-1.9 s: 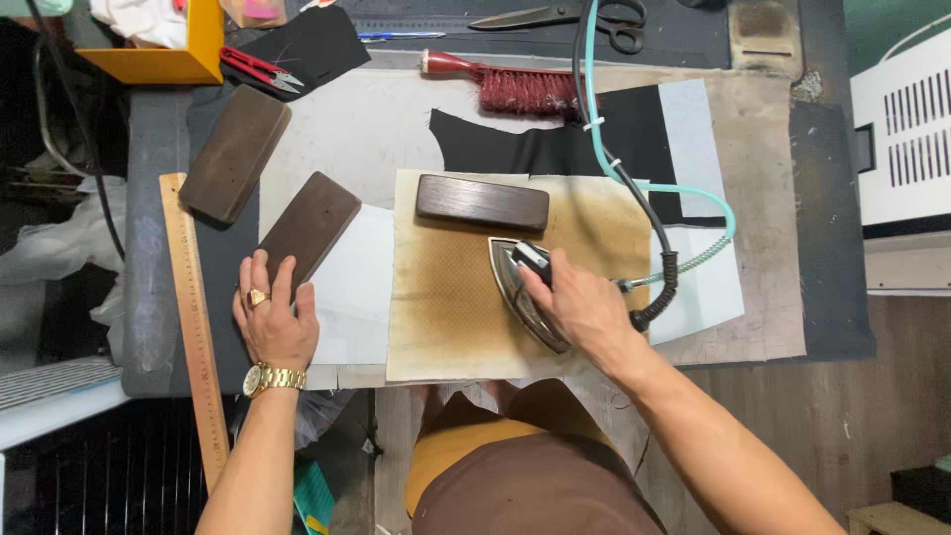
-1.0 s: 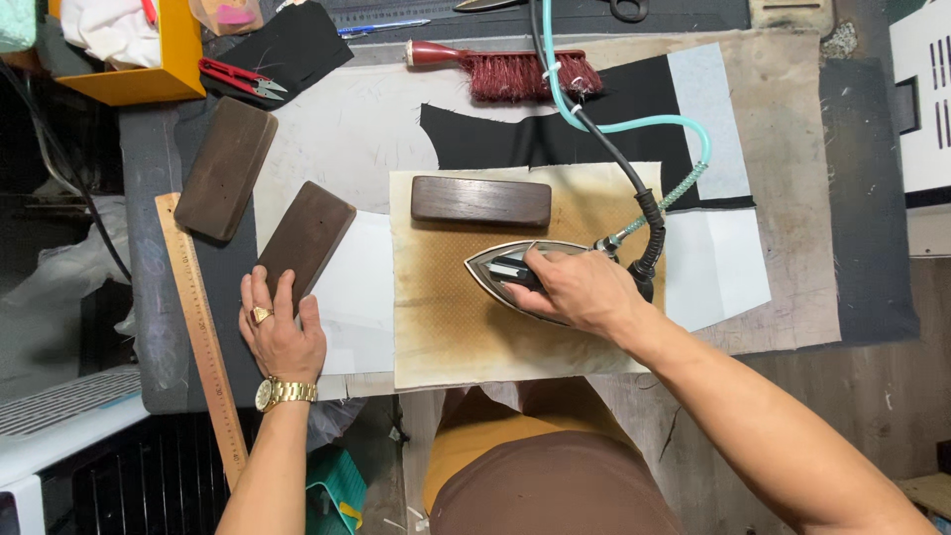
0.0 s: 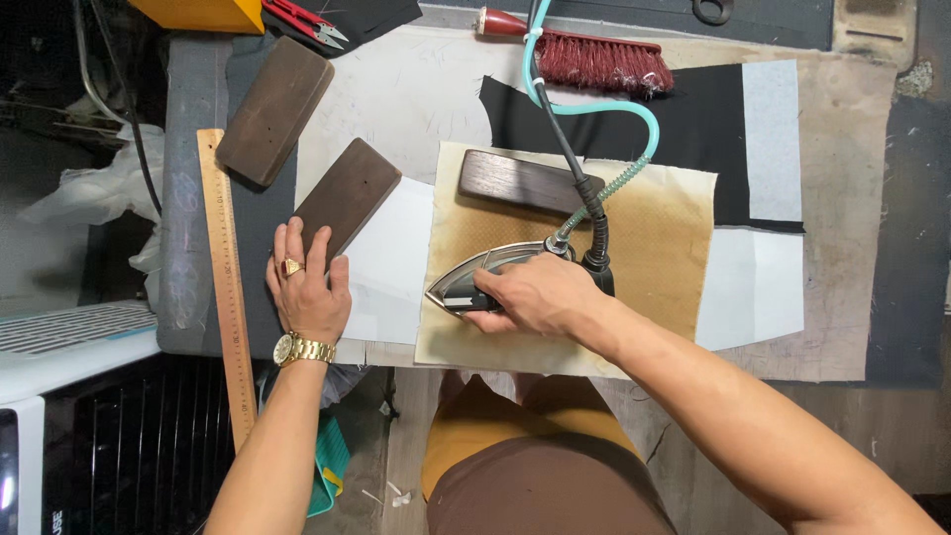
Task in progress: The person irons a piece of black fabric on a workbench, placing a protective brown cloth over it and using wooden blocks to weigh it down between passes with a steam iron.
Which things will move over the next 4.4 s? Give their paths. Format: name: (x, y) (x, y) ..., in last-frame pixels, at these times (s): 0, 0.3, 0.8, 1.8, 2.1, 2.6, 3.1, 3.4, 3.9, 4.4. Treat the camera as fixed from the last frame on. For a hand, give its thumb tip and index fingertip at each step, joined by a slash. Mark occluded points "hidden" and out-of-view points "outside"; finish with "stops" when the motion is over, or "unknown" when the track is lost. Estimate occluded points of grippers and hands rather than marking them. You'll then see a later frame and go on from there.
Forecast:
steam iron: (505, 287) (513, 271) (518, 279) (522, 376) (522, 376) (532, 325) (539, 324) (525, 304) (509, 295) (507, 288)
right hand: (474, 321)/(494, 295) (475, 286)/(508, 274) (479, 293)/(509, 276) (560, 237)/(591, 227) (607, 319)/(616, 310) (621, 320)/(614, 305) (616, 306)/(609, 288) (538, 269)/(538, 258) (509, 263)/(518, 251) (500, 253)/(510, 257)

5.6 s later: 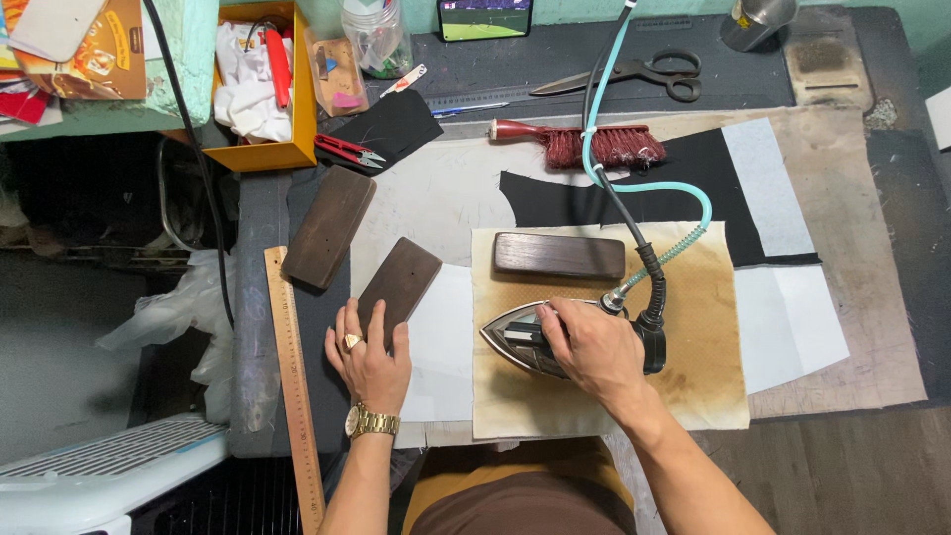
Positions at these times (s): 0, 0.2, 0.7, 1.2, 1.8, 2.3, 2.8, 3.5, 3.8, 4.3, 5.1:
steam iron: (554, 337) (554, 337) (552, 339) (552, 339) (553, 339) (553, 340) (554, 340) (554, 338) (555, 335) (562, 327) (639, 331)
flat dark wooden block: (394, 291) (394, 291) (394, 291) (394, 291) (394, 291) (394, 291) (394, 291) (394, 291) (394, 293) (408, 312) (506, 342)
left hand: (401, 323)/(382, 304) (401, 323)/(382, 304) (400, 324)/(381, 303) (400, 324)/(381, 304) (400, 324)/(381, 303) (401, 324)/(380, 304) (400, 325)/(381, 304) (400, 324)/(381, 304) (414, 319)/(384, 299) (420, 338)/(403, 307) (514, 364)/(515, 329)
right hand: (543, 313)/(549, 308) (542, 313)/(548, 308) (542, 313)/(548, 308) (542, 313)/(548, 309) (541, 314)/(548, 310) (540, 314)/(547, 310) (541, 315)/(548, 311) (540, 315)/(546, 311) (528, 343)/(541, 325) (527, 365)/(558, 334) (604, 338)/(649, 342)

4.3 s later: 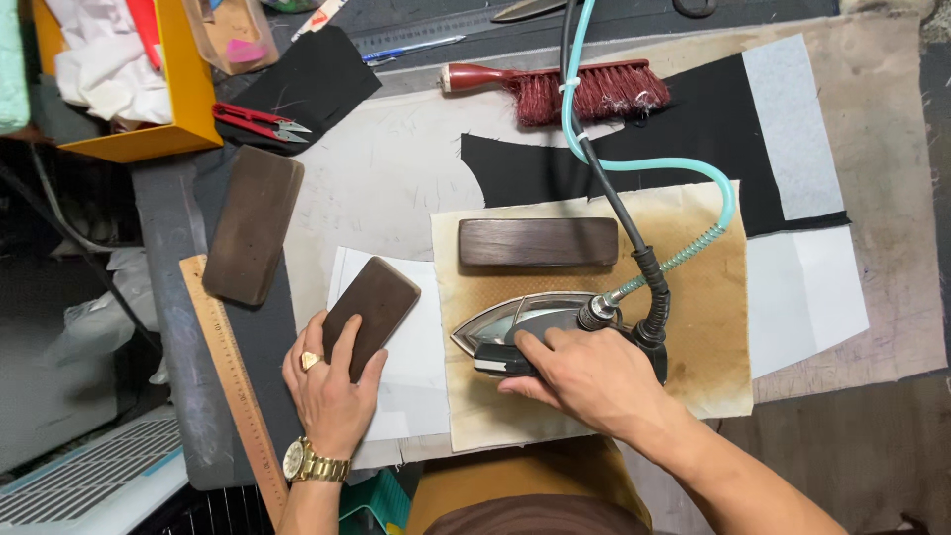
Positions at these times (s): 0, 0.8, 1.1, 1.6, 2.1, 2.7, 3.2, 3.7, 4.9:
steam iron: (542, 336) (635, 330) (659, 333) (665, 341) (670, 343) (678, 350) (685, 365) (678, 362) (665, 355)
flat dark wooden block: (364, 318) (481, 348) (539, 329) (541, 331) (532, 334) (544, 330) (530, 339) (528, 327) (518, 334)
left hand: (381, 351)/(356, 318) (490, 377)/(488, 337) (547, 362)/(552, 324) (548, 365)/(554, 326) (514, 278)/(539, 241) (548, 358)/(549, 324) (525, 374)/(535, 339) (522, 364)/(533, 329) (517, 369)/(527, 332)
right hand: (502, 390)/(538, 348) (593, 344)/(645, 344) (646, 330)/(689, 346) (661, 321)/(678, 335) (665, 320)/(683, 340) (670, 322)/(683, 338) (677, 327)/(687, 341) (670, 325)/(679, 336) (664, 313)/(678, 331)

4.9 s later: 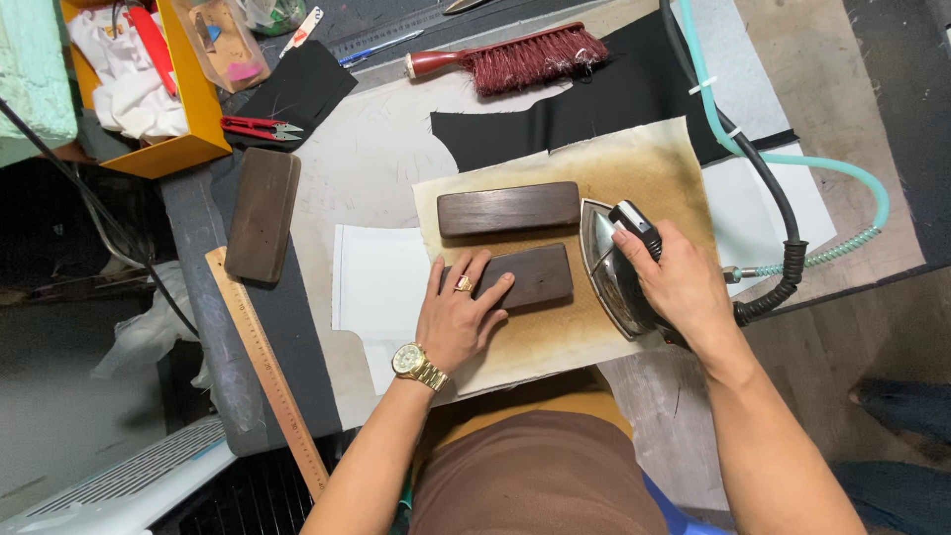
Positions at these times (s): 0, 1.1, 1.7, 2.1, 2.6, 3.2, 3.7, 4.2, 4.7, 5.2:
steam iron: (632, 270) (628, 270) (628, 268) (629, 269) (629, 269) (631, 268) (641, 269) (778, 228) (857, 70) (855, 61)
flat dark wooden block: (507, 282) (507, 272) (522, 277) (524, 277) (524, 277) (523, 277) (524, 277) (595, 255) (595, 262) (593, 263)
left hand: (507, 310)/(512, 276) (507, 302)/(512, 269) (522, 306)/(526, 273) (522, 307)/(527, 274) (523, 307)/(526, 275) (524, 306)/(527, 274) (526, 305)/(531, 272) (597, 283)/(602, 249) (598, 280)/(594, 248) (486, 238)/(512, 191)
right hand: (622, 230)/(643, 250) (621, 227)/(642, 245) (621, 229)/(642, 243) (622, 229)/(643, 248) (620, 229)/(645, 253) (622, 232)/(649, 255) (637, 235)/(662, 259) (793, 176)/(813, 215) outside/(884, 47) unknown

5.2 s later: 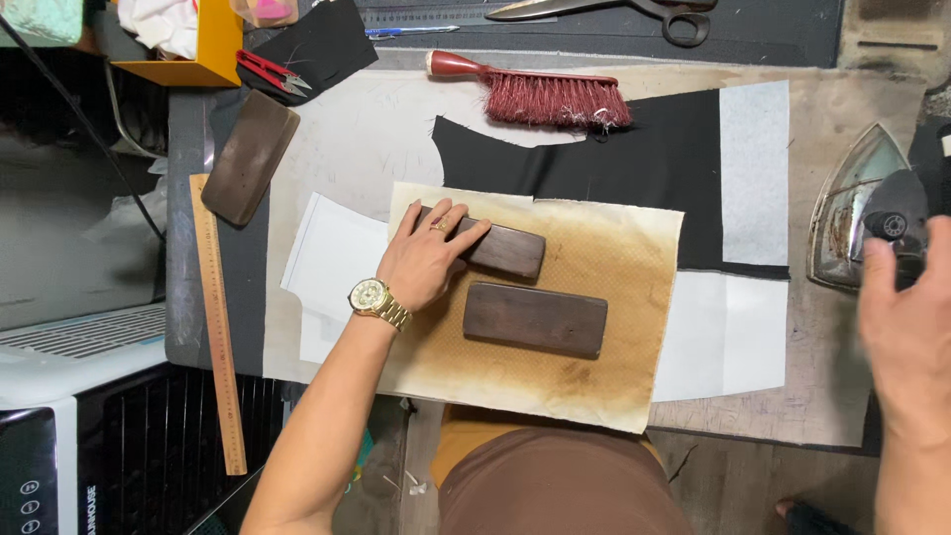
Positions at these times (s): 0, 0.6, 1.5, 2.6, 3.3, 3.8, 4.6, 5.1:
thick glossy wooden block: (478, 244) (424, 226) (405, 297) hidden (359, 271) (367, 239) (378, 191) (473, 227)
scorched brown pressing cloth: (526, 306) (526, 306) (526, 306) (515, 343) (514, 334) (526, 343) (516, 342) (514, 346)
left hand: (446, 256)/(486, 222) (407, 249)/(429, 210) (393, 317)/(409, 284) (399, 254)/(402, 243) (516, 213)/(536, 200) (413, 313)/(410, 269) (346, 225)/(336, 169) (440, 248)/(456, 204)

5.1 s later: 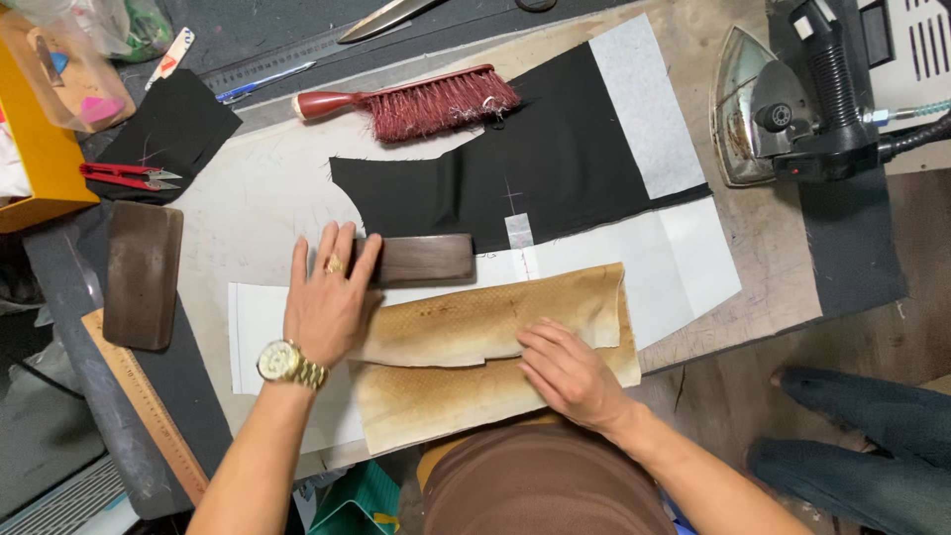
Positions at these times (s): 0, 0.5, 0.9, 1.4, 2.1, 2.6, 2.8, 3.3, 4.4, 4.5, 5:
flat dark wooden block: (498, 336) (507, 332) (515, 330) (487, 330) (270, 399) (268, 384) (268, 384) (371, 363) (463, 336) stops
scorched brown pressing cloth: (493, 357) (498, 353) (505, 343) (498, 342) (496, 386) (691, 364) (667, 315) (673, 309) (809, 247) (816, 251) (832, 232)
left hand: (383, 292)/(381, 243) (467, 325)/(463, 321) (509, 346)/(501, 315) (483, 354)/(486, 314) (281, 440)/(224, 398) (381, 378)/(370, 363) (454, 393)/(450, 388) (390, 385)/(370, 347) (610, 328)/(615, 296) (612, 328)/(624, 292) (643, 317)/(645, 300)
right hand: (519, 367)/(518, 356) (563, 349)/(567, 324) (549, 328)/(540, 283) (534, 283)/(534, 254) (539, 445)/(566, 443) (719, 270)/(712, 273) (667, 254)/(662, 257) (681, 304)/(716, 271) (695, 300)/(707, 275) (717, 288)/(729, 258) (667, 302)/(650, 290)

